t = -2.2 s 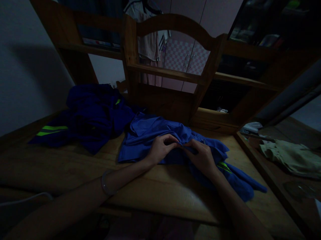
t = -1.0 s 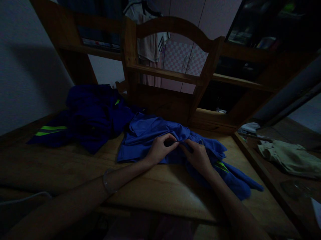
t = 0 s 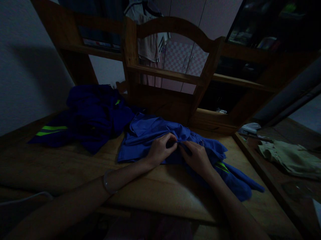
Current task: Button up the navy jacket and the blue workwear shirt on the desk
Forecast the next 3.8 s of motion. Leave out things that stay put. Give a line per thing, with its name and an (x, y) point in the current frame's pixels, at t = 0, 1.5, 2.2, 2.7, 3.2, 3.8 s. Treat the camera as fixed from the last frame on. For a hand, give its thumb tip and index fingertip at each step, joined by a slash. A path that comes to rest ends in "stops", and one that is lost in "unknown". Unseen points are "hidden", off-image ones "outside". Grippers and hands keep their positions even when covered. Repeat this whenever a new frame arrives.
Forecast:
left hand: (176, 144)/(178, 142) (183, 156)/(186, 151) (177, 149)/(179, 146) (179, 157)/(184, 149) (184, 152)/(186, 148) (182, 153)/(183, 148)
right hand: (182, 147)/(179, 145) (207, 135)/(202, 132) (184, 152)/(183, 146) (184, 162)/(184, 157) (187, 152)/(187, 149) (187, 151)/(186, 148)

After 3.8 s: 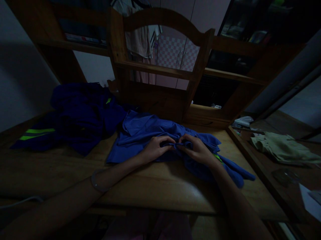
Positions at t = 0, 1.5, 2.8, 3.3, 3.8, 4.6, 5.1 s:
left hand: (175, 148)/(176, 144) (175, 149)/(174, 146) (173, 139)/(173, 145) (173, 140)/(171, 150) (174, 141)/(174, 148) (177, 147)/(175, 149) (176, 146)/(177, 149)
right hand: (181, 146)/(179, 144) (180, 149)/(177, 146) (191, 137)/(194, 141) (192, 137)/(197, 143) (188, 138)/(193, 142) (187, 140)/(192, 145) (186, 141)/(190, 145)

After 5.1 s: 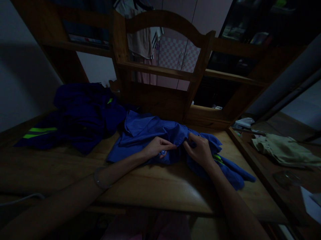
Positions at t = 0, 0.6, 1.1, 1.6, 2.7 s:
blue workwear shirt: (177, 139) (177, 139) (174, 138) (150, 150) (155, 166)
left hand: (176, 146)/(176, 149) (175, 143)/(176, 149) (172, 148)/(169, 149) (103, 113)/(99, 112) (158, 99)/(158, 96)
right hand: (185, 141)/(189, 145) (185, 141)/(189, 146) (189, 138)/(190, 140) (220, 156)/(219, 153) (240, 180)/(237, 181)

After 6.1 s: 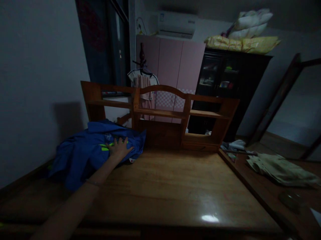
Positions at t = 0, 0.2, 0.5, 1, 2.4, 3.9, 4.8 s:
left hand: (132, 146)/(127, 138) (134, 147)/(129, 141) (151, 151)/(151, 152) (149, 151)/(150, 150) (145, 150)/(142, 137) unknown

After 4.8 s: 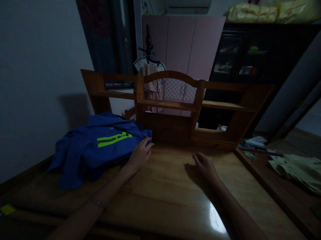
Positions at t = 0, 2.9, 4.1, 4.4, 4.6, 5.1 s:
blue workwear shirt: (98, 145) (165, 162) (169, 166) stops
left hand: (149, 150)/(154, 144) (158, 148)/(159, 138) (165, 154)/(168, 148) (164, 154)/(166, 141) (163, 154)/(166, 142) (163, 154)/(166, 144)
right hand: (195, 156)/(195, 161) (185, 161)/(179, 156) (195, 155)/(198, 163) stops

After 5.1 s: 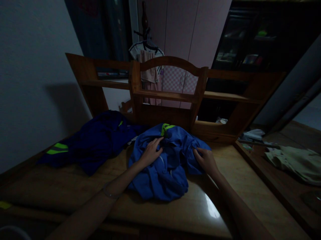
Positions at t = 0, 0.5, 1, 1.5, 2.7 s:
blue workwear shirt: (168, 161) (168, 161) (168, 161) (166, 161) (192, 144)
left hand: (162, 148)/(165, 138) (163, 147)/(166, 139) (162, 147)/(166, 138) (154, 142)/(149, 133) (194, 159)/(186, 146)
right hand: (194, 150)/(196, 158) (193, 150)/(197, 158) (193, 150)/(197, 159) (196, 148)/(195, 151) (255, 44)/(242, 60)

